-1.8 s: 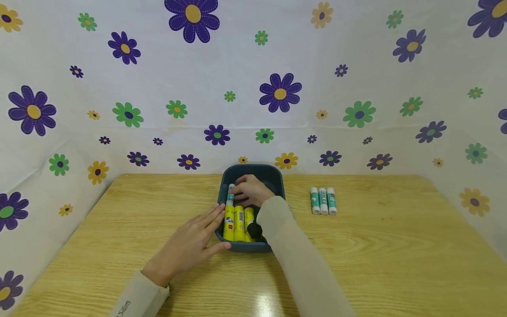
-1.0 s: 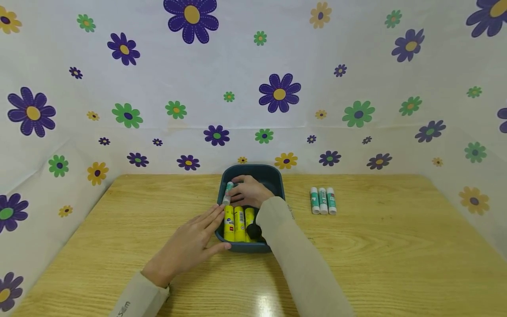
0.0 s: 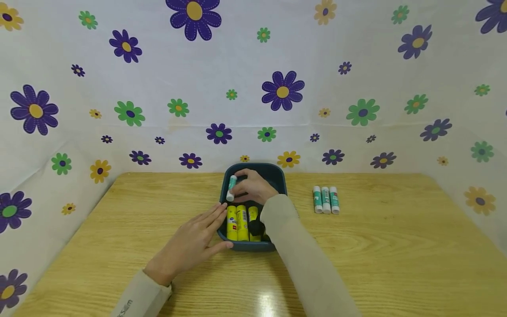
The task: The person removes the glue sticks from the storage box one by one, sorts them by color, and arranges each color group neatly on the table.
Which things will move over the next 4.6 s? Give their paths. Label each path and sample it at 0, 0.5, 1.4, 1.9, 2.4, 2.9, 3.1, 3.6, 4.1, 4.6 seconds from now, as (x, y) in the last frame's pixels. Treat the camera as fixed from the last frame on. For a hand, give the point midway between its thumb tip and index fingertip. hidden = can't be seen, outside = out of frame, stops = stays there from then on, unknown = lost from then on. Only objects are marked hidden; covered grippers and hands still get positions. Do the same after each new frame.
green and white glue stick: (231, 188) (245, 173) (278, 165) (293, 168) (315, 169) (331, 175) (336, 180) (348, 187) (348, 195) (345, 199)
right hand: (234, 182) (248, 168) (280, 160) (294, 162) (315, 163) (331, 170) (335, 172) (347, 181) (347, 190) (343, 194)

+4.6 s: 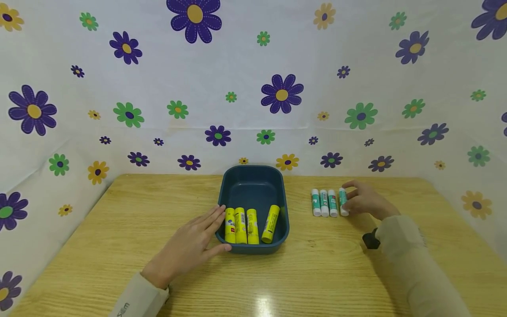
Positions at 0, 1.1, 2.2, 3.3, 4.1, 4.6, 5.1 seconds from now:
right hand: (342, 197) (344, 189) (292, 165) (261, 177) (255, 195) (253, 204) (250, 212)

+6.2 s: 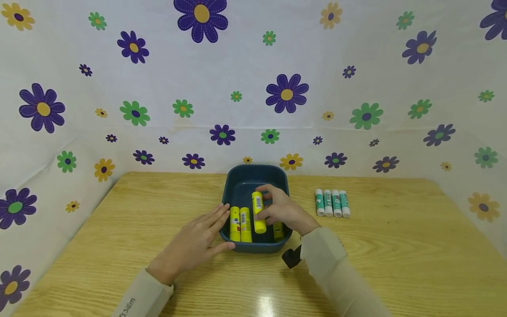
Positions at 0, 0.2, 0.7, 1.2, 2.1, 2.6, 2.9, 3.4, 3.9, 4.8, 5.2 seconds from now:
yellow glue stick: (259, 212) (262, 209) (278, 202) (295, 201) (321, 212) (332, 222) (338, 230) (340, 239) (337, 241) stops
right hand: (256, 202) (260, 199) (275, 190) (291, 190) (314, 201) (326, 210) (330, 217) (332, 225) (329, 228) (323, 232) (326, 228)

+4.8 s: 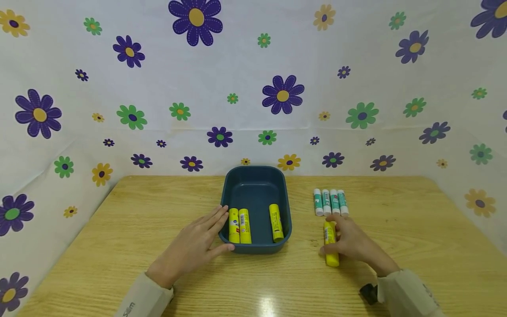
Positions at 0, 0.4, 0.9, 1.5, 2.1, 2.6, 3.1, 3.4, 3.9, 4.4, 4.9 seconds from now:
right hand: (322, 231) (325, 228) (322, 197) (283, 186) (252, 201) (246, 212) (245, 216) (243, 218) (241, 220) (240, 220) (246, 209)

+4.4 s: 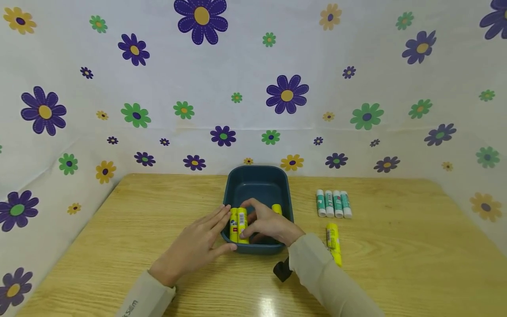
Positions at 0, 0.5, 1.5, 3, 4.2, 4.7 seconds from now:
yellow glue stick: (242, 225) (249, 218) (282, 202) (342, 222) (350, 244) (348, 247)
right hand: (242, 219) (249, 209) (282, 193) (338, 211) (345, 232) (342, 235)

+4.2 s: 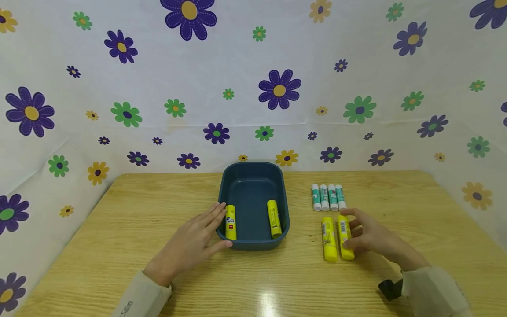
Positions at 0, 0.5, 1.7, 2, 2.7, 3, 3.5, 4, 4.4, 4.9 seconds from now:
right hand: (340, 226) (337, 228) (304, 183) (281, 186) (250, 202) (242, 207) (237, 213) stops

